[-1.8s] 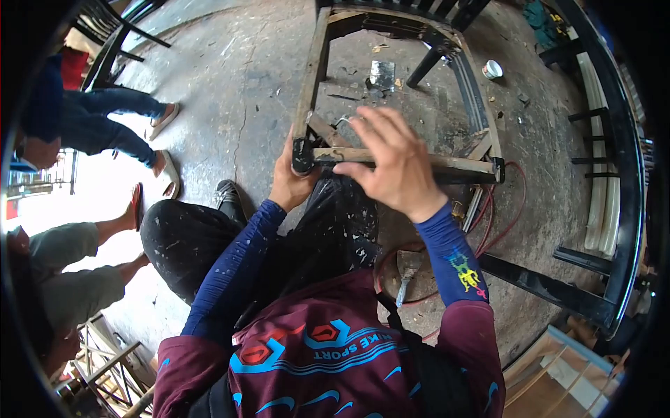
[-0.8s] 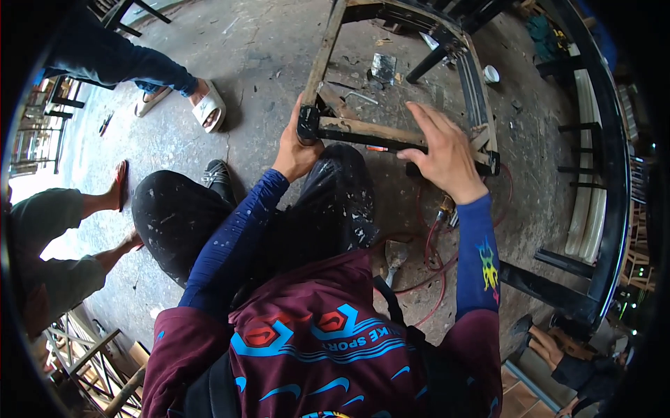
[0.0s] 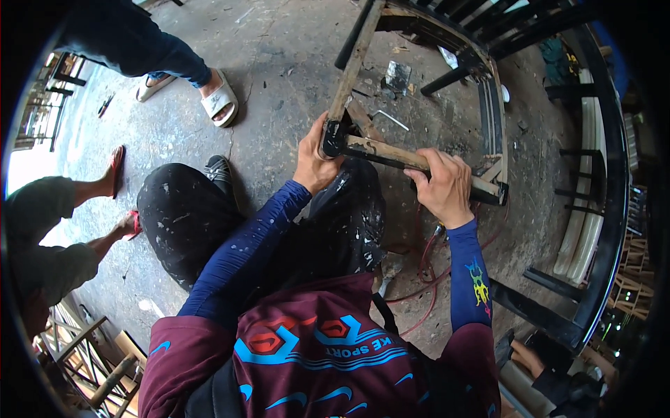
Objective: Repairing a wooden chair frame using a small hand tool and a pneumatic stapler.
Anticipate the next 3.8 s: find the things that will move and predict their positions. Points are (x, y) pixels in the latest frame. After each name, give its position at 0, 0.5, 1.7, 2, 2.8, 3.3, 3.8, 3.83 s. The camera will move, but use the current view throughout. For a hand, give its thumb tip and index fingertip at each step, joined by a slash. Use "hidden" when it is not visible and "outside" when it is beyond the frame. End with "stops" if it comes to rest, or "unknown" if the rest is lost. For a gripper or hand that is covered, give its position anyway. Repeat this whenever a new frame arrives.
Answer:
black wooden chair frame: (410, 159) (412, 163) (439, 174) (438, 172) (412, 155) (423, 173) (432, 179) (427, 174)
left hand: (339, 153)/(334, 113) (331, 153)/(331, 130) (369, 151)/(372, 136) (363, 149)/(361, 132) (353, 146)/(355, 128) (359, 159)/(364, 137) (378, 165)/(381, 146) (373, 163)/(376, 144)
right hand: (411, 169)/(422, 155) (411, 173)/(422, 157) (504, 172)/(510, 176) (504, 170)/(503, 175) (425, 215)/(432, 207) (429, 196)/(439, 198) (435, 211)/(441, 210) (441, 212)/(448, 211)

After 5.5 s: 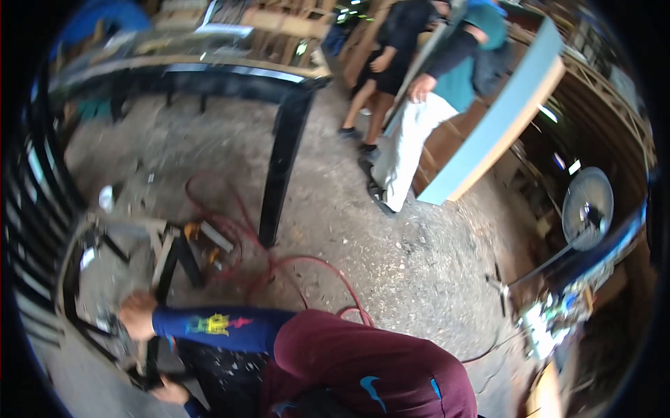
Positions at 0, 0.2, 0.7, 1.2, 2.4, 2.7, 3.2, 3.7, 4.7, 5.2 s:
black wooden chair frame: (159, 303) (160, 301) (161, 309) (159, 319) (157, 317) (165, 313) (173, 299) (166, 308) (199, 319) (175, 308)
silver L-shaped hex key: hidden hidden (132, 320) (136, 324) (129, 337) stops
left hand: (155, 368)/(147, 374) (160, 373)/(148, 375) (164, 359)/(131, 364) (163, 363)/(132, 366) (165, 365)/(133, 369) (168, 368)/(139, 370) (170, 368)/(150, 369) (168, 374)/(152, 376) (192, 396)/(181, 384) (174, 380)/(163, 377)
right hand: (134, 323)/(134, 315) (135, 332)/(135, 326) (137, 318)/(138, 307) (139, 321)/(142, 311) (143, 339)/(126, 341) (142, 335)/(128, 338) (132, 205)/(141, 186) (144, 227)/(152, 215) (207, 271)/(203, 266) (191, 268)/(192, 259)

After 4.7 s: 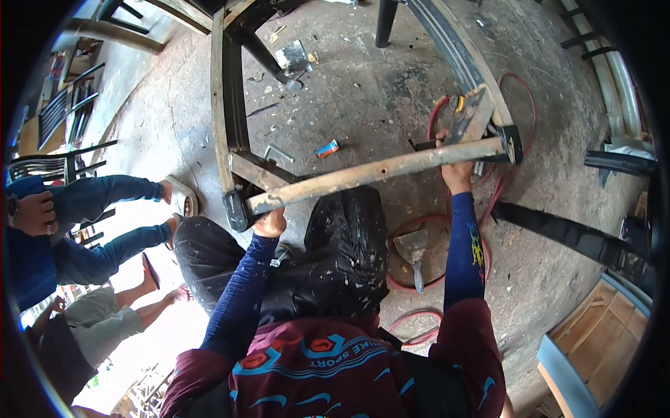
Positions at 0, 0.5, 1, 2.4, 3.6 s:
black wooden chair frame: (377, 170) (372, 140) (368, 142) (351, 163) (234, 23)
left hand: (273, 207)/(278, 191) (276, 185)/(271, 174) (283, 186)/(269, 170) (297, 185)/(254, 154) (217, 236)/(196, 214)
right hand: (436, 145)/(438, 137) (434, 131)/(442, 124) (433, 129)/(444, 121) (323, 100)/(278, 90) (223, 226)/(237, 202)

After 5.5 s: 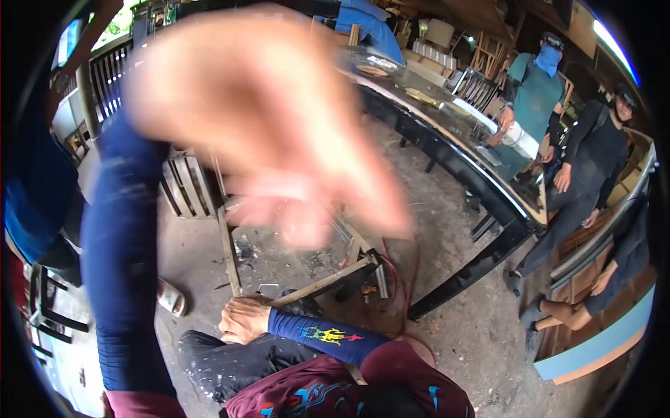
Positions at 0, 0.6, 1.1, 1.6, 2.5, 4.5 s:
black wooden chair frame: (314, 286) (250, 219) (247, 215) (248, 220) (294, 289) (258, 257)
left hand: (280, 243)/(329, 245) (224, 357)/(221, 330) (266, 327)/(251, 312) (248, 229)/(256, 147) (343, 399)/(334, 376) (264, 323)/(242, 302)
right hand: (230, 339)/(240, 329) (232, 336)/(237, 328) (227, 335)/(231, 327) (226, 333)/(233, 323) (206, 350)/(216, 338) (156, 317)/(125, 319)

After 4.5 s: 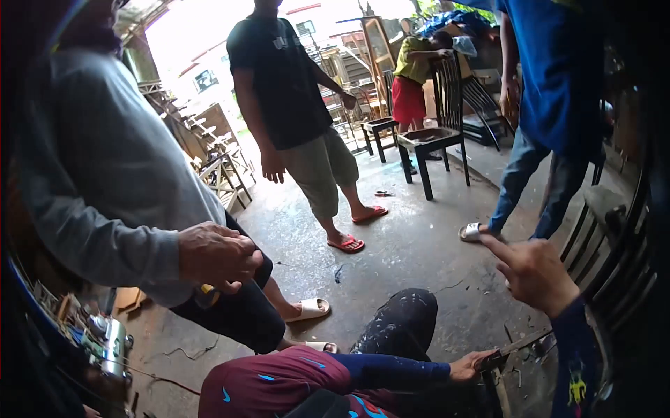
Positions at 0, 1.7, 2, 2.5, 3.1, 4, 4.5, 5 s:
black wooden chair frame: (544, 350) (500, 413) (495, 416) outside (501, 417) (508, 417) outside outside
silver L-shaped hex key: hidden (523, 370) (515, 387) (515, 386) (539, 417) (514, 376) (504, 361) (504, 367)
left hand: (480, 371)/(498, 346) (485, 362)/(495, 341) (482, 369)/(493, 347) (477, 371)/(487, 350) (477, 372)/(496, 346) (499, 367)/(502, 336) (493, 360)/(495, 339) (490, 360)/(492, 341)
right hand: (485, 258)/(473, 227) (521, 372)/(534, 349) (506, 388)/(519, 364) (502, 382)/(516, 372) (529, 413)/(527, 404) (515, 363)/(516, 358) (505, 363)/(508, 361) (508, 365)/(506, 367)

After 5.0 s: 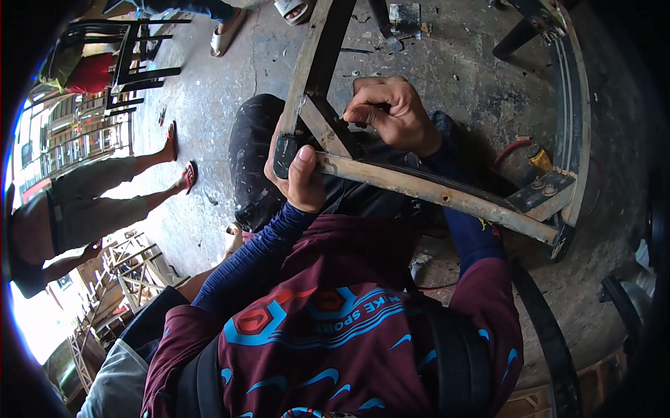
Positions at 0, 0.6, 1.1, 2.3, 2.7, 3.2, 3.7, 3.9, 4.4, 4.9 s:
silver L-shaped hex key: (354, 117) (368, 129) (366, 133) hidden (389, 98) (347, 108) (351, 112) (348, 113) (364, 128) (372, 135)
left hand: (303, 148)/(297, 113) (305, 150)/(296, 111) (301, 154)/(295, 115) (315, 141)/(299, 102) (312, 143)/(300, 112) (307, 146)/(296, 116) (306, 149)/(295, 118) stops
right hand: (346, 118)/(353, 118) (352, 113)/(350, 114) (372, 136)/(353, 110) (398, 120)/(394, 107) (377, 109)/(357, 101) (356, 107)/(347, 104) (355, 108)/(346, 107) (353, 114)/(346, 110) (343, 112)/(357, 128) (344, 115)/(353, 131)

